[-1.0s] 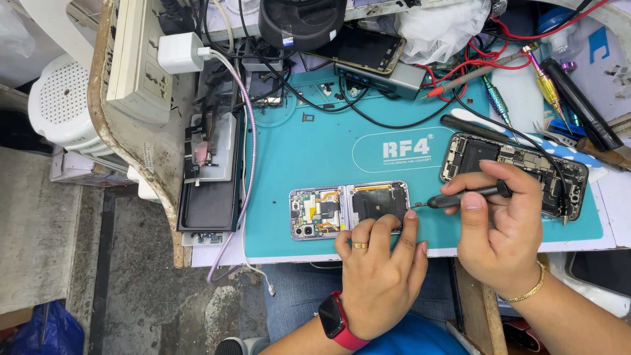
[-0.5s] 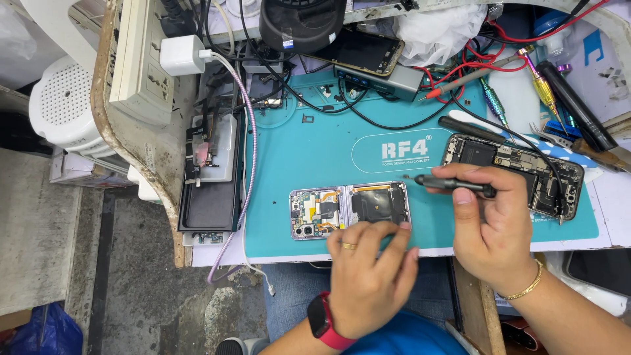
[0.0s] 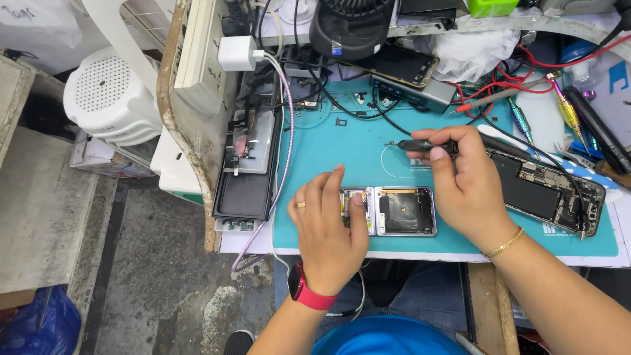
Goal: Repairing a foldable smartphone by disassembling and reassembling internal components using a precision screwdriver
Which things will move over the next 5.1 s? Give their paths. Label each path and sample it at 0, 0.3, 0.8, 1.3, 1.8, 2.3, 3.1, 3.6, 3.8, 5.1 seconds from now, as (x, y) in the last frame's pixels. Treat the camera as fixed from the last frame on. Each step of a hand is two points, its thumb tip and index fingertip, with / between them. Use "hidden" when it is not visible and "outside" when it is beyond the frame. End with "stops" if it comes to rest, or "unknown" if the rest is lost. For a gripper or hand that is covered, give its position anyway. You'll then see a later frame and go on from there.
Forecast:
dark gray precision screwdriver: (426, 146) (411, 135) (452, 177) (471, 201) (472, 202) (471, 201) (475, 200) (471, 202) stops
left hand: (355, 199)/(343, 170) (355, 200)/(342, 171) (369, 201)/(369, 190) (412, 211)/(414, 204) (410, 211)/(407, 208) stops
right hand: (436, 149)/(434, 145) (421, 136)/(416, 129) (467, 179)/(470, 164) (489, 207)/(488, 187) (492, 205)/(489, 185) (492, 204)/(490, 184) (495, 204)/(491, 185) (490, 206)/(485, 190) stops

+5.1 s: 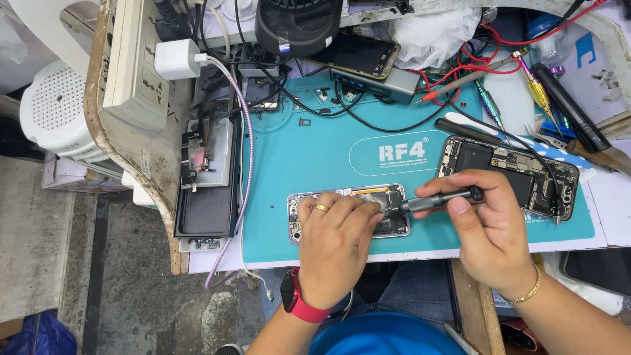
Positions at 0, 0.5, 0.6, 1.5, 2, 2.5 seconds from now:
dark gray precision screwdriver: (438, 199) (438, 200) (440, 199) (400, 191) (399, 187) (406, 189)
left hand: (379, 211)/(377, 208) (379, 211)/(377, 210) (379, 211)/(377, 209) (358, 205)/(361, 201) (364, 206)/(363, 205) (370, 208)/(364, 210)
right hand: (456, 203)/(453, 186) (457, 204)/(452, 185) (460, 201)/(456, 182) (408, 201)/(396, 170) (397, 202)/(389, 167) (399, 204)/(400, 167)

